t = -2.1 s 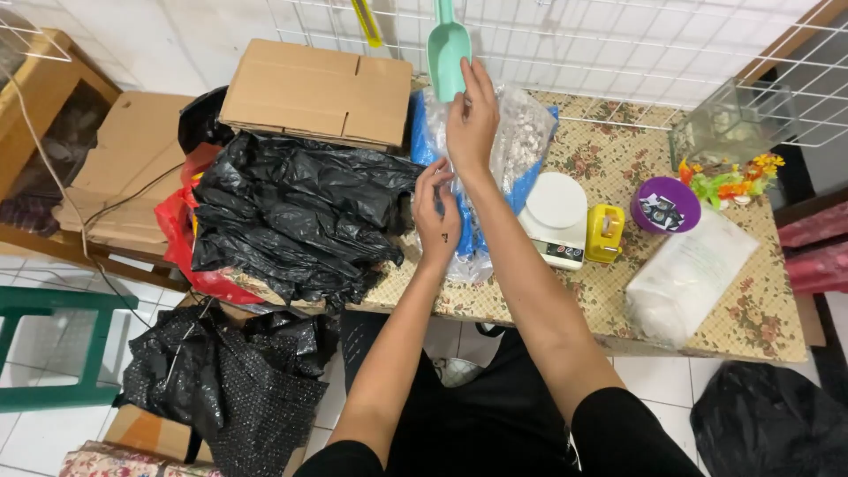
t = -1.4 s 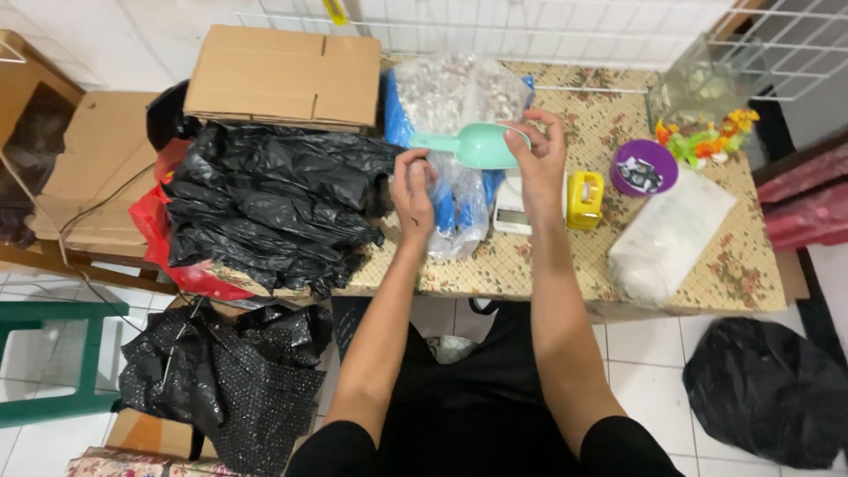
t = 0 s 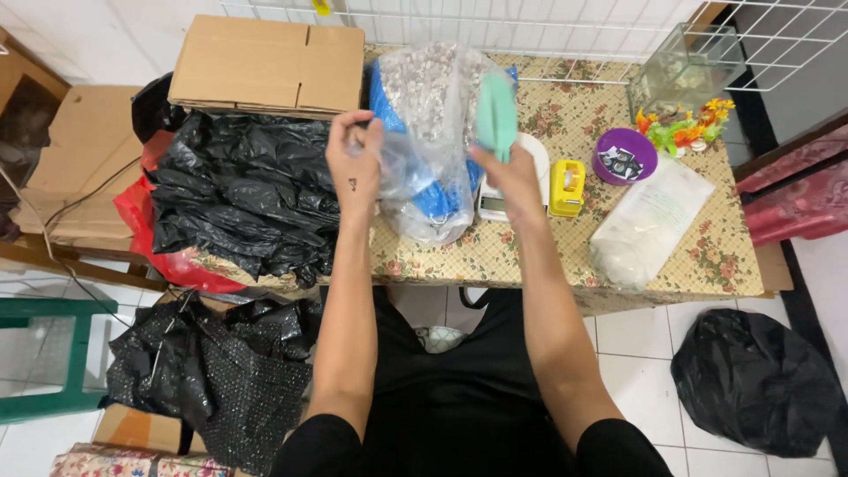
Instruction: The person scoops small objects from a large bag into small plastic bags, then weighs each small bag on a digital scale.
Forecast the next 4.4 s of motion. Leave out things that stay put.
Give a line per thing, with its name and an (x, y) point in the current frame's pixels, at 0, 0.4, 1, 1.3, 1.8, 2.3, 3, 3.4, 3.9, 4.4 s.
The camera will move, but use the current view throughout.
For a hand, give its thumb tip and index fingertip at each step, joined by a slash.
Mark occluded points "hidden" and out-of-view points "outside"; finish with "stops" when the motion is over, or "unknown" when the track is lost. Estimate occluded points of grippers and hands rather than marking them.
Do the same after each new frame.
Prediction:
mint green plastic scoop: (497, 117) (471, 137) (504, 118) (453, 170) (488, 131) (411, 148) (446, 118) (436, 156) (439, 122) (430, 131)
left hand: (375, 120)/(367, 114) (434, 184)/(432, 154) (414, 166)/(446, 159) (418, 176)/(415, 176) (406, 170)/(397, 128) (383, 144)/(372, 94) (410, 164)/(397, 108) (393, 162)/(401, 130) (400, 165)/(399, 109) (397, 159)/(398, 105)
right hand: (465, 145)/(481, 143) (468, 171)/(478, 151) (496, 155)/(520, 131) (473, 189)/(473, 154) (505, 156)/(508, 119) (434, 178)/(433, 140) (463, 137)/(452, 109) (475, 175)/(445, 150) (468, 148)/(450, 112) (462, 153)/(431, 124)

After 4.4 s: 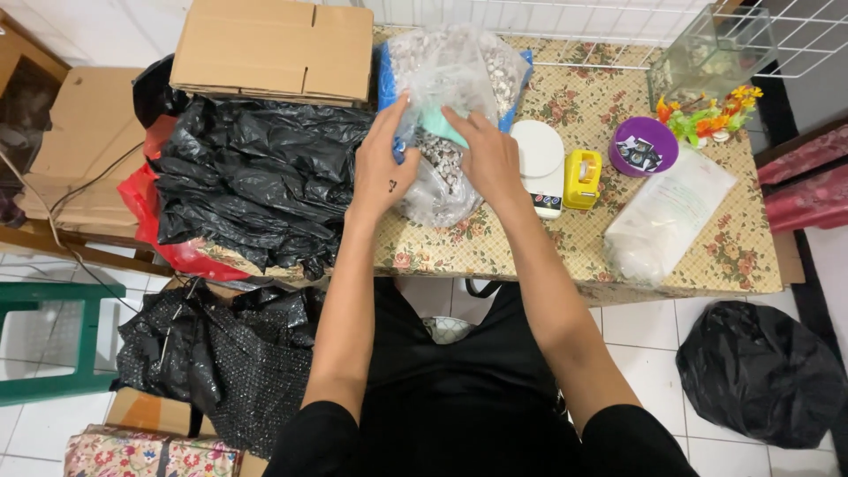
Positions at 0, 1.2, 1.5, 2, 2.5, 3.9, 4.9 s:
mint green plastic scoop: (444, 123) (456, 156) stops
small clear plastic bag: hidden (422, 182) (449, 150) (452, 140) (447, 140) (502, 102) (451, 136)
left hand: (407, 150)/(409, 93) (398, 158)/(374, 93) (419, 128)/(408, 98) (387, 138)/(370, 109) (448, 134)/(426, 84) (408, 117)/(403, 121) (428, 147)/(419, 128)
right hand: (473, 143)/(442, 112) (423, 196)/(426, 134) (483, 134)/(484, 114) (523, 117)/(534, 92) (483, 132)/(518, 72) (508, 124)/(523, 119) (481, 144)/(484, 116)

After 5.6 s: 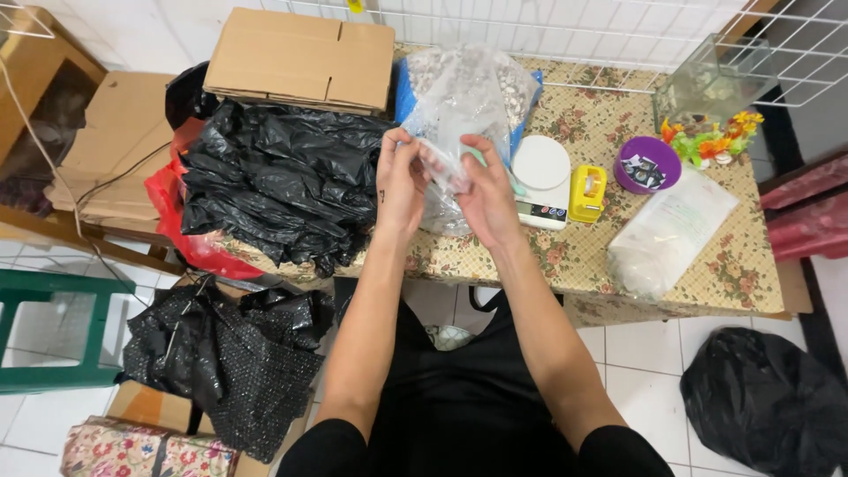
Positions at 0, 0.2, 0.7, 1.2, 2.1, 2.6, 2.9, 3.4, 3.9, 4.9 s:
mint green plastic scoop: (477, 158) (477, 158) (477, 158) (474, 160) (469, 163) (490, 153) (483, 164) (482, 160) (488, 159) (497, 157)
small clear plastic bag: (444, 162) (442, 157) (429, 170) (444, 169) (410, 154) (412, 144) (403, 151) (420, 157) (433, 172) (427, 158)
left hand: (416, 146)/(407, 142) (427, 154)/(416, 147) (413, 167)/(425, 166) (449, 172)/(450, 162) (401, 163)/(399, 147) (415, 160)/(398, 130) (399, 160)/(394, 141) (442, 158)/(413, 160) (444, 180)/(436, 168) (455, 174)/(398, 115)
right hand: (460, 156)/(462, 135) (447, 173)/(452, 152) (433, 185)/(444, 164) (461, 171)/(461, 147) (489, 194)/(488, 175) (508, 140)/(512, 144) (501, 146)/(501, 154) (508, 135)/(546, 116) (446, 168)/(453, 151) (536, 147)/(528, 146)

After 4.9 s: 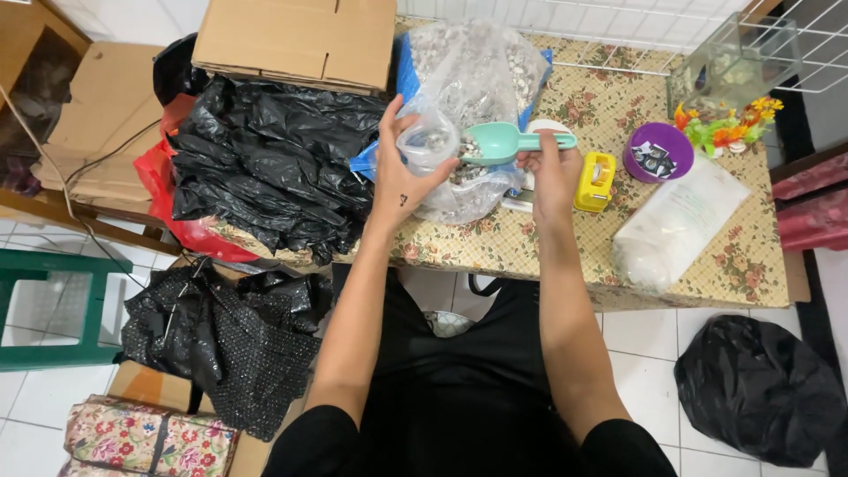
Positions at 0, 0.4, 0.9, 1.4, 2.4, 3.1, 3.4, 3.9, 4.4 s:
mint green plastic scoop: (502, 142) (522, 125) (462, 134) (502, 144) (495, 142) (459, 122) (493, 125) (493, 117) (454, 158)
small clear plastic bag: (428, 143) (433, 148) (435, 152) (415, 150) (411, 149) (426, 139) (417, 139) (396, 141) (388, 145)
left hand: (458, 160)/(398, 96) (462, 167)/(425, 113) (469, 169)/(429, 115) (446, 162)/(394, 117) (444, 166)/(382, 112) (460, 158)/(405, 98) (450, 155)/(396, 102) (427, 152)/(365, 103) (414, 152)/(348, 107)
right hand: (543, 132)/(535, 131) (570, 117)/(561, 115) (487, 127)/(483, 119) (531, 133)/(527, 126) (546, 133)/(539, 134) (480, 121)/(478, 113) (532, 122)/(534, 107) (514, 122)/(513, 119) (465, 172)/(459, 165)

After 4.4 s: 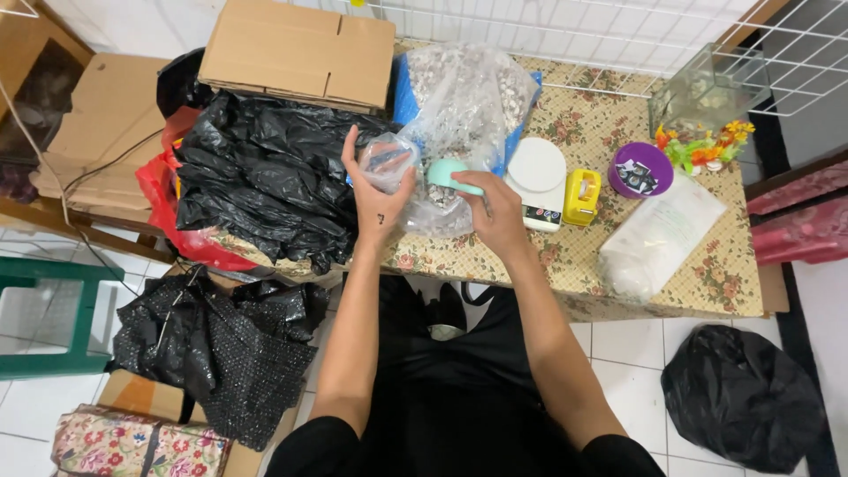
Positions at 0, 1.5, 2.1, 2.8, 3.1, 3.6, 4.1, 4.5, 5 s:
mint green plastic scoop: (450, 175) (465, 168) (484, 142) (480, 153) (469, 175) (469, 172) (495, 149) (443, 160) (483, 166)
small clear plastic bag: (388, 162) (398, 160) (400, 168) (408, 171) (408, 172) (393, 170) (422, 176) (414, 177) (413, 173)
left hand: (413, 169)/(351, 126) (417, 163)/(371, 119) (427, 186)/(376, 131) (433, 188)/(388, 140) (431, 183)/(391, 137) (417, 177)/(371, 136) (450, 189)/(411, 140) (445, 185)/(403, 139) (441, 181)/(402, 139)
right hand: (460, 187)/(455, 181) (493, 167)/(490, 160) (507, 143)/(509, 135) (516, 143)/(519, 132) (495, 154)/(501, 151) (510, 164)/(511, 162) (543, 142)/(543, 141) (471, 155)/(477, 148) (528, 151)/(534, 146)

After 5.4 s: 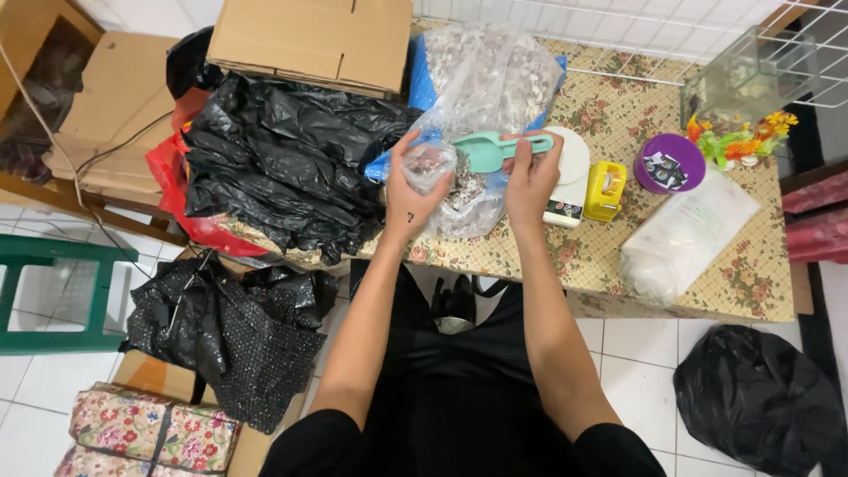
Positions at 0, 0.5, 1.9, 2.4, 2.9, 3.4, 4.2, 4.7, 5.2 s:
mint green plastic scoop: (489, 151) (488, 152) (474, 142) (500, 161) (496, 153) (486, 156) (517, 142) (469, 149) (473, 148)
right hand: (526, 139)/(528, 137) (535, 133)/(533, 134) (523, 141)/(528, 129) (542, 147)/(545, 138) (526, 137)/(529, 130) (520, 138)/(518, 138) (572, 144)/(569, 144) (523, 141)/(523, 137) (519, 153)/(522, 145)

